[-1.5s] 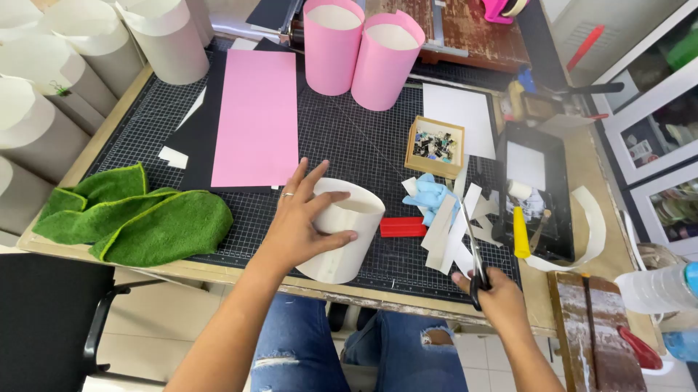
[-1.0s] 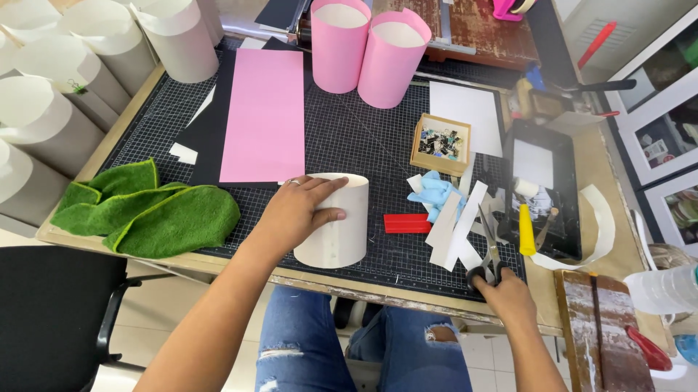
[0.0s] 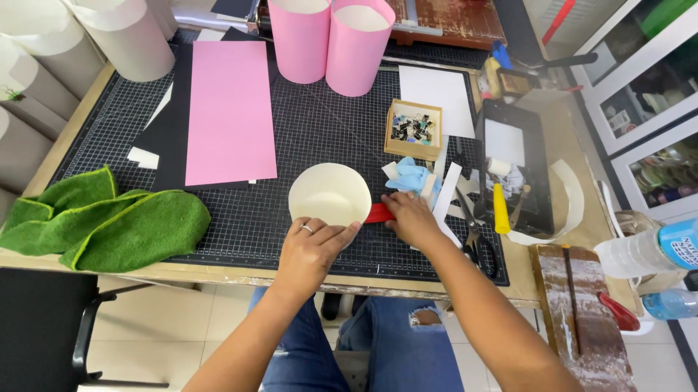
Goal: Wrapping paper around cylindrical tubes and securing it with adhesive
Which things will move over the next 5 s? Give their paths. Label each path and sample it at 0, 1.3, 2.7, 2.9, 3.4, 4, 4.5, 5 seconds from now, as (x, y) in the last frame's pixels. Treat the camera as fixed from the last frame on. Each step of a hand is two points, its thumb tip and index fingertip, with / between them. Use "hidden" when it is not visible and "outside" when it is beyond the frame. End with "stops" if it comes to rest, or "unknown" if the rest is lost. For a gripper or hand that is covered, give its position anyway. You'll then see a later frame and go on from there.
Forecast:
red plastic scraper: (380, 212) (354, 205) (369, 206) (370, 192) (372, 180) (374, 157) (370, 167) (382, 165)
left hand: (351, 236)/(357, 227) (352, 237)/(289, 173) (351, 237)/(305, 172) (351, 237)/(320, 177) (377, 241)/(360, 212) (360, 226)/(355, 226) (357, 237)/(351, 237) (368, 261)/(357, 228)
right hand: (388, 224)/(383, 201) (363, 211)/(364, 192) (375, 212)/(371, 193) (377, 200)/(380, 176) (387, 190)/(383, 166) (391, 166)/(381, 152) (384, 177)/(376, 162) (392, 178)/(387, 156)

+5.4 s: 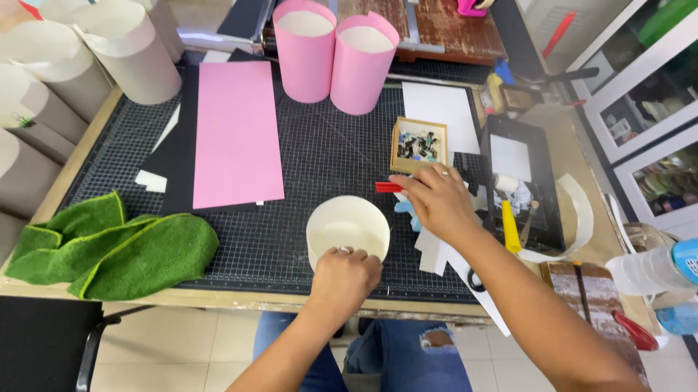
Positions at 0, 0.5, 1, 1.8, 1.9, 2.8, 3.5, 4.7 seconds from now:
red plastic scraper: (389, 187) (378, 227) (402, 212) (404, 199) (401, 203) (383, 217) (389, 201) (396, 196)
left hand: (376, 267)/(369, 270) (374, 276)/(363, 276) (369, 274)/(358, 277) (369, 271)/(363, 276) (371, 276)/(363, 281) (398, 307)/(371, 271) (367, 278)/(359, 285) (371, 272)/(368, 275)
right hand: (402, 190)/(395, 181) (391, 230)/(376, 215) (416, 219)/(405, 203) (419, 201)/(407, 197) (414, 212)/(411, 203) (396, 224)/(385, 207) (405, 206)/(396, 197) (417, 198)/(400, 189)

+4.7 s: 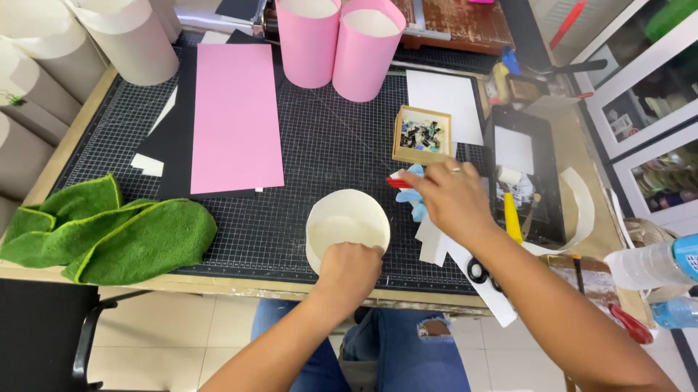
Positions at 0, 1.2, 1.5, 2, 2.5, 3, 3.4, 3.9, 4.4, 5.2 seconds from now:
white cardboard cylinder: (348, 229) (345, 229) (347, 229) (348, 229) (348, 232) (348, 230) (347, 237) (345, 233) (377, 249) (385, 237)
red plastic scraper: (399, 183) (411, 181) (390, 203) (394, 182) (370, 203) (397, 185) (411, 207) (432, 224) stops
left hand: (371, 260)/(368, 263) (357, 270)/(348, 270) (368, 266)/(364, 268) (361, 264)/(356, 270) (356, 266)/(349, 270) (352, 271)/(346, 271) (340, 273)/(341, 267) (283, 258)/(302, 225) (361, 248)/(360, 236) (382, 243)/(377, 227)
right hand: (420, 186)/(404, 176) (421, 191)/(413, 173) (402, 206)/(383, 196) (413, 187)/(396, 175) (388, 203)/(390, 213) (406, 194)/(402, 170) (403, 205)/(407, 184) (432, 239)/(423, 267) (432, 281)/(448, 246) (464, 347)/(468, 333)

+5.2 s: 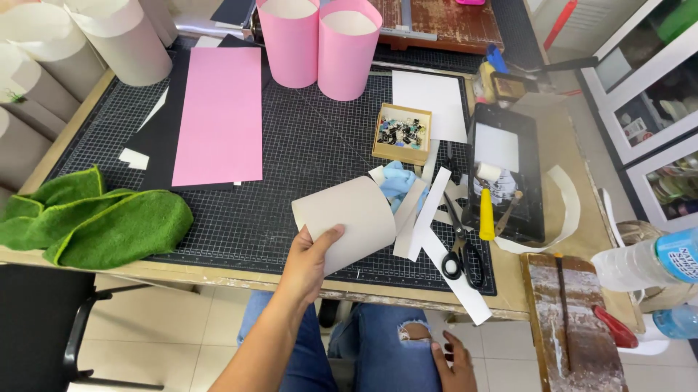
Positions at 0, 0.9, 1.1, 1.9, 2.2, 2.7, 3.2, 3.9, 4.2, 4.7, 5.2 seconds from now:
white cardboard cylinder: (344, 223) (344, 221) (345, 224) (356, 231) (364, 242) (355, 253) (345, 253) (348, 255) (352, 250) stops
left hand: (338, 228)/(337, 214) (343, 241)/(343, 224) (335, 237)/(336, 219) (351, 280)/(346, 288) (331, 285)/(346, 289) (317, 287)/(340, 281) (344, 264)/(347, 253) (348, 274)/(354, 260) (378, 290)/(378, 268) (379, 290)/(391, 264) (367, 272)/(367, 258)
right hand: (436, 343)/(443, 331) (383, 326)/(380, 308) (397, 298)/(398, 277) (409, 253)/(404, 226) (397, 266)/(408, 239) (377, 261)/(399, 237) (362, 266)/(387, 242) (383, 265)/(394, 254) (403, 275)/(405, 263) (404, 279)/(404, 267) (404, 276)/(407, 270)

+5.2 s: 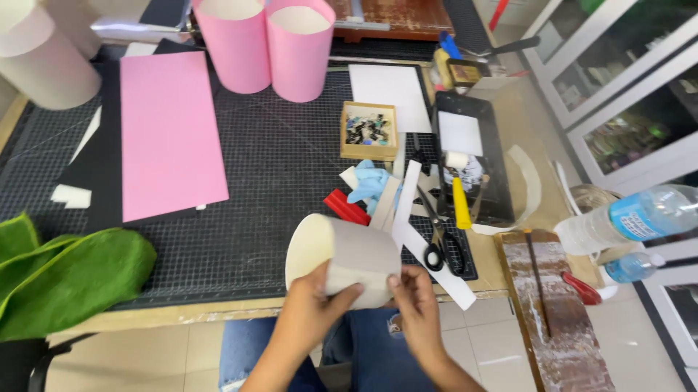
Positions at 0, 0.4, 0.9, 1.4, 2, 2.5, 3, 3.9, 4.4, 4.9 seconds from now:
white cardboard cylinder: (344, 262) (322, 258) (325, 252) (327, 252) (335, 251) (333, 249) (319, 257) stops
yellow-handled glue roller: (459, 195) (459, 195) (459, 195) (457, 192) (470, 188) (494, 173) (476, 151) (483, 173) (478, 167) (479, 153)
left hand: (360, 286)/(357, 271) (303, 265)/(306, 253) (299, 250)/(308, 244) (321, 261)/(316, 242) (333, 266)/(334, 248) (327, 264)/(330, 256) (314, 274)/(306, 254) (299, 258)/(299, 256) (315, 269)/(308, 256) (311, 278)/(305, 258)
right hand: (395, 280)/(396, 272) (487, 192)/(490, 191) (462, 194)/(470, 202) (446, 199)/(461, 187) (465, 195)/(473, 184) (493, 180)/(497, 171) (482, 158)/(475, 152) (487, 174)/(486, 176) (488, 167)/(481, 171) (481, 156)/(480, 154)

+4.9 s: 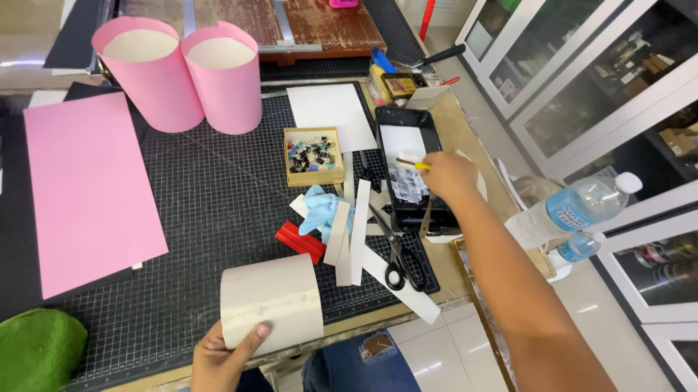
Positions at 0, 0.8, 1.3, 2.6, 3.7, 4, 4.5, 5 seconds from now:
white cardboard cylinder: (272, 304) (279, 298) (277, 301) (279, 300) (297, 294) stops
yellow-handled glue roller: (423, 167) (427, 173) (415, 221) (380, 330) (374, 303) (375, 307) (377, 302) (371, 295)
left hand: (265, 327)/(258, 304) (283, 327)/(274, 303) (275, 338)/(274, 303) (281, 322)/(283, 292) (307, 309)/(306, 280) (304, 312)/(309, 274) (306, 314)/(308, 283) (307, 311)/(309, 281)
right hand: (425, 170)/(424, 167) (431, 179)/(430, 172) (423, 241)/(417, 209) (394, 343)/(378, 319) (387, 319)/(371, 289) (384, 320)/(369, 293) (386, 320)/(369, 289) (379, 315)/(368, 284)

